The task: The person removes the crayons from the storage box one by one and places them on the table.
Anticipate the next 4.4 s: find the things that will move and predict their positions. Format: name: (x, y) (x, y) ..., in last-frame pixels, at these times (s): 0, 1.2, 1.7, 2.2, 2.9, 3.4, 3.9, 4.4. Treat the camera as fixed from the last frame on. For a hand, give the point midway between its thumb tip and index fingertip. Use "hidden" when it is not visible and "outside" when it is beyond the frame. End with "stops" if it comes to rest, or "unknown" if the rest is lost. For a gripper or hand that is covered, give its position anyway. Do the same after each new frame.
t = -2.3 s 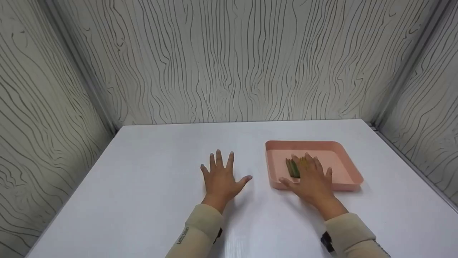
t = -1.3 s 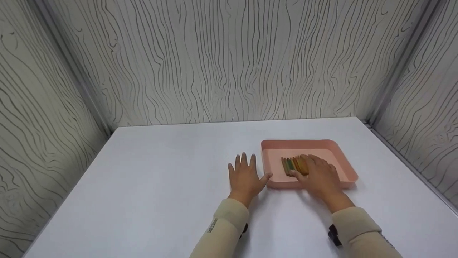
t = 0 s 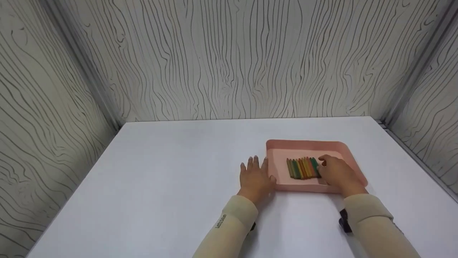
pink plastic tray: (315, 165) (285, 178) (272, 184) (258, 189) (246, 192) stops
dark green crayon: (318, 167) (291, 178) (279, 184) (270, 185) (284, 173) (303, 180) (299, 190) (297, 192)
left hand: (275, 173) (244, 187) (230, 194) (217, 199) (204, 202) stops
right hand: (323, 169) (296, 181) (284, 186) (276, 187) (289, 175) (308, 184) (306, 193) (305, 195)

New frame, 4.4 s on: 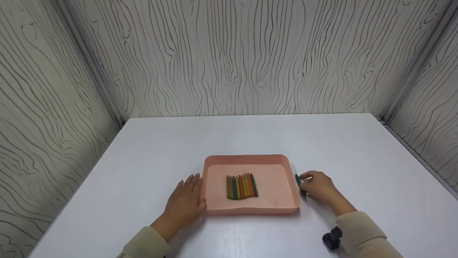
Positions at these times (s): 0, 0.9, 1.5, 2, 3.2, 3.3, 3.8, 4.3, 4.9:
right hand: (307, 188) (318, 180) (317, 169) (303, 161) (268, 174) (267, 176) (262, 182) (260, 186) (259, 189)

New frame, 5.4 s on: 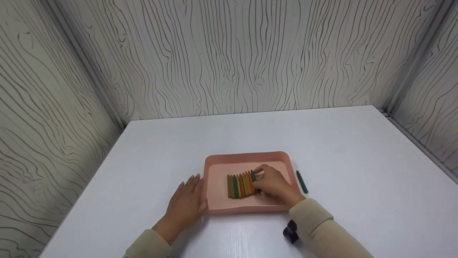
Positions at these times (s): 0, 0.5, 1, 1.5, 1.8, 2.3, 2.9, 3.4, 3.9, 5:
dark green crayon: (255, 181) (265, 168) (288, 160) (304, 167) (308, 173) (309, 179) (307, 182) stops
right hand: (259, 184) (270, 171) (293, 163) (308, 170) (312, 177) (314, 183) (313, 185) (317, 182) (324, 172) (291, 162)

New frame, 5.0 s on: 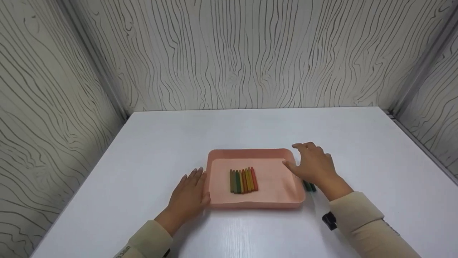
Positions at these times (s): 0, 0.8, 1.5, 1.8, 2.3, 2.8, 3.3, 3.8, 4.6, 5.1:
red crayon: (255, 178) (255, 178) (255, 178) (255, 178) (255, 178) (254, 178) (256, 166) (271, 159) (306, 165) (318, 173)
right hand: (295, 160) (271, 170) (261, 178) (259, 180) (258, 181) (256, 179) (259, 167) (274, 161) (308, 166) (318, 176)

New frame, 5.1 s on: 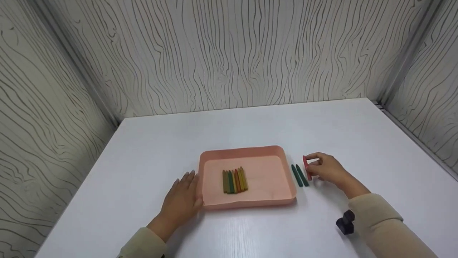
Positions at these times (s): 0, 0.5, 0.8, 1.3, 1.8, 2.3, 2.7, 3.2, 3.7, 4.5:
right hand: (310, 170) (312, 175) (313, 177) (313, 176) (318, 165) (313, 157) (304, 152) (285, 153) (271, 160) (258, 172)

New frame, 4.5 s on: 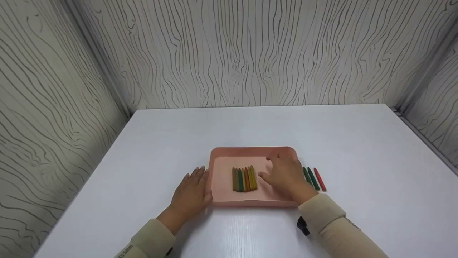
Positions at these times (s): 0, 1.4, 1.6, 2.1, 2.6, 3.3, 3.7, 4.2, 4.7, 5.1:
yellow crayon: (254, 177) (254, 178) (253, 178) (253, 177) (266, 168) (302, 161) (315, 165) (325, 174) (326, 179) (326, 180)
right hand: (268, 173) (258, 181) (257, 181) (257, 180) (270, 169) (306, 164) (319, 169) (330, 178) stops

